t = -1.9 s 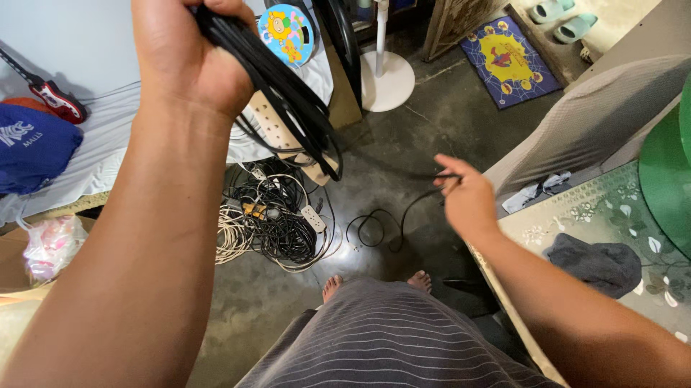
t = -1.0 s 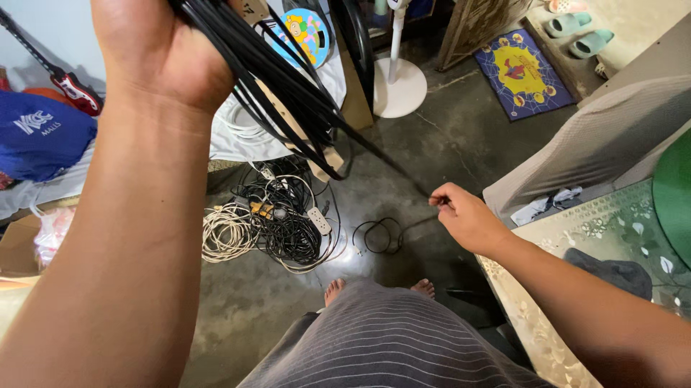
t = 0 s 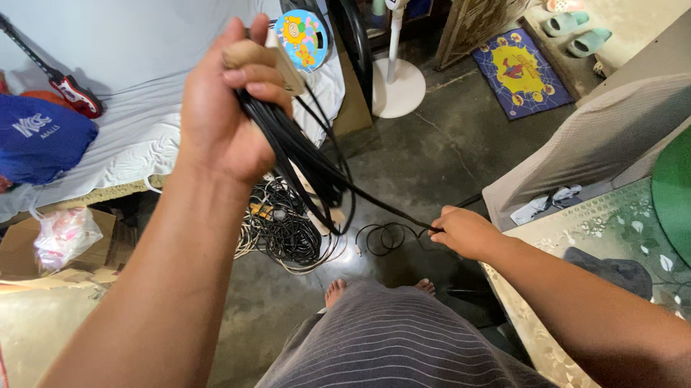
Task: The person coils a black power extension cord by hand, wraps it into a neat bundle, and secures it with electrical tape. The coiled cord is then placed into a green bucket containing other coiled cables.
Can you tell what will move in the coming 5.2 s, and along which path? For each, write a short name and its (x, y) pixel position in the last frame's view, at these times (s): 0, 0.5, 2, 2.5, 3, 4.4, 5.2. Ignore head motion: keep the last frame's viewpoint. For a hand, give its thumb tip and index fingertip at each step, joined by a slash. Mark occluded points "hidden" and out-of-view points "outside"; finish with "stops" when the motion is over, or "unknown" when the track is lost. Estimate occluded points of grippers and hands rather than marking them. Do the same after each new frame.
black extension cord with white sockets: (297, 151) (321, 180) (310, 169) (317, 161) (350, 187) (324, 160) (326, 160)
left hand: (232, 19)/(250, 18) (277, 65)/(314, 64) (297, 85)/(323, 88) (331, 87)/(349, 92) (368, 128)/(367, 140) (321, 109)/(331, 111) (293, 87)/(318, 95)
right hand: (433, 237)/(435, 230) (426, 157)/(420, 165) (442, 88)/(439, 73) (441, 106)/(452, 95) (381, 175)/(396, 159) (384, 229)/(380, 226) (372, 222)/(375, 217)

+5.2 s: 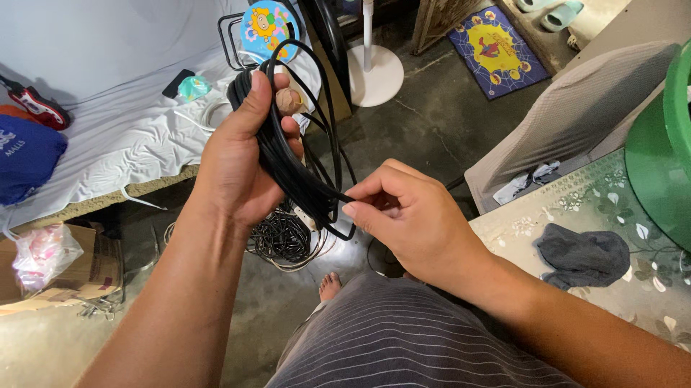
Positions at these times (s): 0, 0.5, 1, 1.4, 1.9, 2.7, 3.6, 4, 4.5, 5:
black extension cord with white sockets: (297, 151) (298, 145) (304, 155) (320, 169) (326, 157) (320, 118) (323, 167) (334, 164) (338, 151) (315, 133)
left hand: (254, 76)/(283, 83) (250, 70)/(285, 78) (277, 83)/(297, 84) (301, 94)/(320, 96) (309, 70)/(328, 74) (274, 7)/(302, 14) (346, 77)/(349, 99) (345, 91)/(347, 99) (341, 77)/(353, 82) (288, 51)/(313, 60)
right hand: (350, 212)/(353, 206) (346, 212)/(348, 203) (348, 199)/(340, 196) (353, 201)/(347, 200) (365, 214)/(364, 204) (397, 239)/(403, 236) (424, 36)/(389, 26) (380, 150)/(357, 100) (400, 188)/(392, 187) (374, 216)/(365, 219)

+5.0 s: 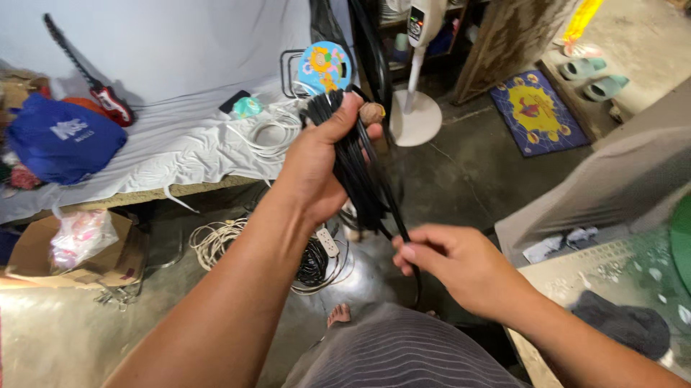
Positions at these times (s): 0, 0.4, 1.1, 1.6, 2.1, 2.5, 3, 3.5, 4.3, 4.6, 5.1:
black extension cord with white sockets: (360, 167) (349, 165) (354, 170) (342, 166) (284, 137) (279, 143) (299, 165) (301, 160) (357, 212) (359, 210) (353, 221)
left hand: (348, 98)/(366, 106) (321, 79)/(341, 85) (349, 103)/(364, 107) (308, 65)/(326, 72) (195, 30)/(176, 56) (189, 28)/(173, 59) (249, 59)/(262, 64) (242, 50)/(238, 60) (358, 124)/(373, 155) (375, 149)/(369, 166) (382, 230)/(367, 225)
right hand: (404, 249)/(395, 251) (384, 260)/(378, 255) (378, 233)/(384, 224) (398, 298)/(396, 297) (491, 244)/(491, 241) (499, 224)/(497, 216) (472, 66)/(449, 50) (451, 27)/(451, 39) (387, 98)/(368, 86) (393, 127)/(368, 108) (379, 207)/(365, 181)

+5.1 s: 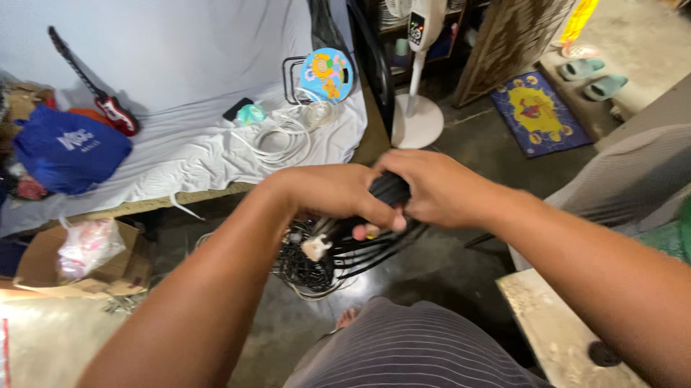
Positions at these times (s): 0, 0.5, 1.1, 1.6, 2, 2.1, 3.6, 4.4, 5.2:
black extension cord with white sockets: (367, 221) (392, 246) (565, 260) (546, 259) (519, 234) (505, 232) (564, 288) (572, 287) outside
left hand: (396, 229)/(381, 225) (403, 227)/(399, 216) (483, 228)/(486, 191) (486, 241)/(486, 197) (445, 235)/(440, 217) (430, 244)/(428, 229) (585, 283)/(604, 159) (602, 275)/(688, 263) outside
right hand: (391, 207)/(378, 182) (414, 225)/(418, 205) (679, 241)/(687, 232) (591, 242)/(590, 208) (576, 189)/(574, 171) (567, 183)/(562, 163) (593, 273)/(600, 256) (618, 294)/(637, 289) outside

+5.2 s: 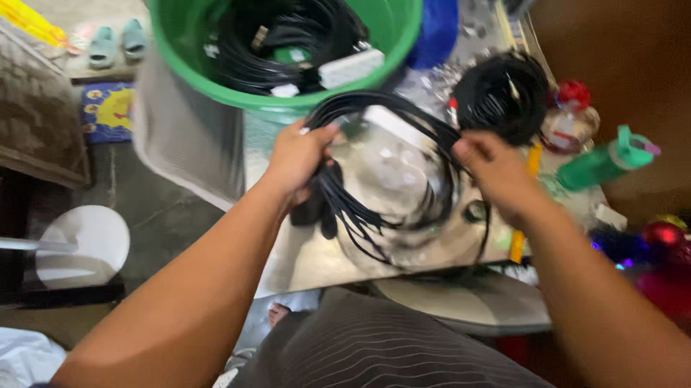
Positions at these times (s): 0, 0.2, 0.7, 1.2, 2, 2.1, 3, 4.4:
black extension cord with white sockets: (383, 172) (372, 173) (402, 164) (414, 174) (422, 173) (419, 171) (429, 171) (429, 171)
roll of black electrical tape: (476, 210) (476, 210) (476, 210) (476, 210) (476, 210) (476, 210) (413, 146) (430, 179)
left hand: (334, 127)/(333, 128) (322, 165)/(321, 166) (347, 176)/(339, 166) (368, 176)/(354, 155) (375, 171)/(375, 149) (375, 169)/(373, 148) (434, 124)/(429, 111) (448, 138)/(443, 129)
right hand: (457, 148)/(460, 137) (447, 182)/(460, 175) (448, 170)/(474, 154) (437, 171)/(465, 149) (476, 152)/(478, 152) (491, 172)/(495, 167) (455, 133)/(447, 113) (463, 136)/(444, 142)

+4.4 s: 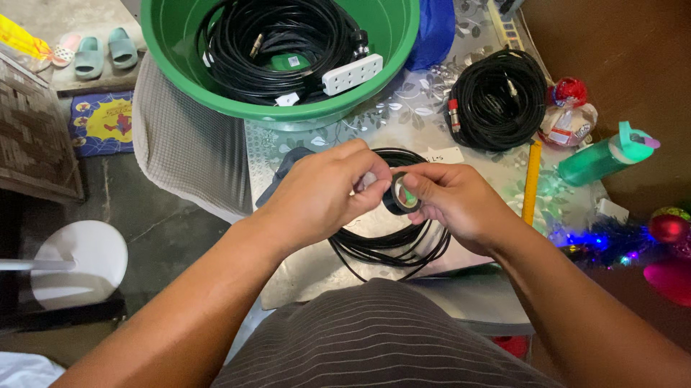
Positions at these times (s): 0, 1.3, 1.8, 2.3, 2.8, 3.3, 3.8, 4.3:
black extension cord with white sockets: (387, 228) (387, 228) (387, 228) (387, 228) (387, 228) (387, 228) (403, 198) (431, 192)
roll of black electrical tape: (403, 193) (397, 179) (391, 209) (375, 229) (374, 252) (415, 225) (499, 217) (506, 218)
left hand: (384, 190)/(378, 179) (380, 189)/(374, 170) (368, 212)/(364, 204) (356, 220)/(363, 231) (359, 253)/(359, 264) (342, 223)/(340, 217) (330, 198)/(321, 174) (410, 186)/(442, 165)
right hand: (410, 177)/(392, 180) (411, 165)/(394, 155) (397, 199)/(386, 204) (377, 233)/(369, 218) (375, 265)/(367, 250) (409, 229)/(409, 223) (496, 217)/(496, 217) (503, 219)/(504, 218)

